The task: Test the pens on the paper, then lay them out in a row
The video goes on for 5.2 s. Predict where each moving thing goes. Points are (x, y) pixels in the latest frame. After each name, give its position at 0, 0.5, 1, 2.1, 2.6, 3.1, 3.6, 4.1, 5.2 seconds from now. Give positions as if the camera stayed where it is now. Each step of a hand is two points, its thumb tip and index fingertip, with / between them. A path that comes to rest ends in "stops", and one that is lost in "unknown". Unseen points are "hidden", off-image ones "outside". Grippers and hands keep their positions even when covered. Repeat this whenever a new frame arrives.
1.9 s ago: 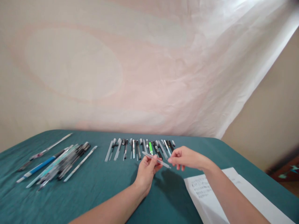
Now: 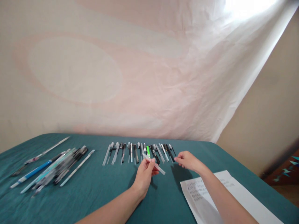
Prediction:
translucent gray pen barrel: (154, 164) (157, 159) (179, 152) stops
white and pale blue pen: (78, 168) (78, 168) (78, 168) (78, 168) (78, 168) (82, 162) (88, 156) (91, 160) (85, 154)
left hand: (155, 160)/(155, 164) (159, 163)/(157, 164) (156, 160)/(157, 164) (156, 162)/(158, 166) (154, 168)/(154, 169) (96, 162)/(100, 155) (88, 163)/(93, 152) (92, 159)/(89, 157) (93, 153)/(92, 153)
right hand: (175, 159)/(178, 163) (165, 168)/(165, 168) (181, 155)/(182, 159) (178, 155)/(180, 158) (177, 166)/(177, 164) unknown

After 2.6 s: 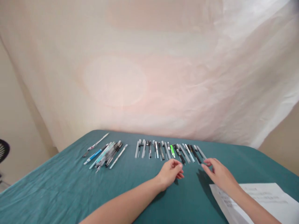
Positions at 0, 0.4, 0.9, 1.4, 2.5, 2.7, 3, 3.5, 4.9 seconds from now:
white and pale blue pen: (119, 156) (121, 152) (124, 147) (127, 151) (124, 146) (126, 143) (146, 190) (144, 185) (135, 198)
clear blue pen cap: (126, 146) (128, 146) (129, 147) (131, 147) (127, 140) (129, 136) (151, 165) (151, 164) (143, 173)
left hand: (181, 165)/(181, 166) (131, 153)/(134, 147) (125, 153)/(128, 145) (128, 150)/(125, 148) (129, 146)/(127, 146) (130, 142)/(133, 143) (149, 172)/(152, 170) (148, 172)/(151, 175) (144, 173)/(147, 181)

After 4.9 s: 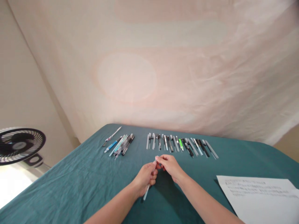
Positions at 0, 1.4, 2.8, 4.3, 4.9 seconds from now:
white and pale blue pen: (150, 180) (145, 174) (151, 172) (155, 174) (157, 171)
clear blue pen cap: (156, 161) (144, 154) (143, 154) (146, 154) (146, 154)
left hand: (157, 161)/(159, 168) (143, 158)/(147, 160) (144, 156)/(146, 153) (146, 157)/(149, 155) (147, 157)/(150, 155)
right hand: (157, 157)/(157, 163) (147, 152)/(147, 152) (155, 184)/(157, 190) (156, 180)/(157, 187) (160, 173)/(157, 182)

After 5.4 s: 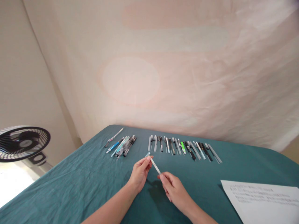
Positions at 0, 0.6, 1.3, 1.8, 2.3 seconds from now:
white and pale blue pen: (160, 173) (160, 174) (163, 171) (165, 170) (165, 170)
left hand: (149, 159)/(153, 157) (149, 159)/(152, 158) (145, 155)/(144, 156) stops
right hand: (162, 176)/(160, 182) (161, 177)/(161, 182) (164, 174)/(162, 179) (167, 171)/(163, 176) (167, 171)/(163, 176)

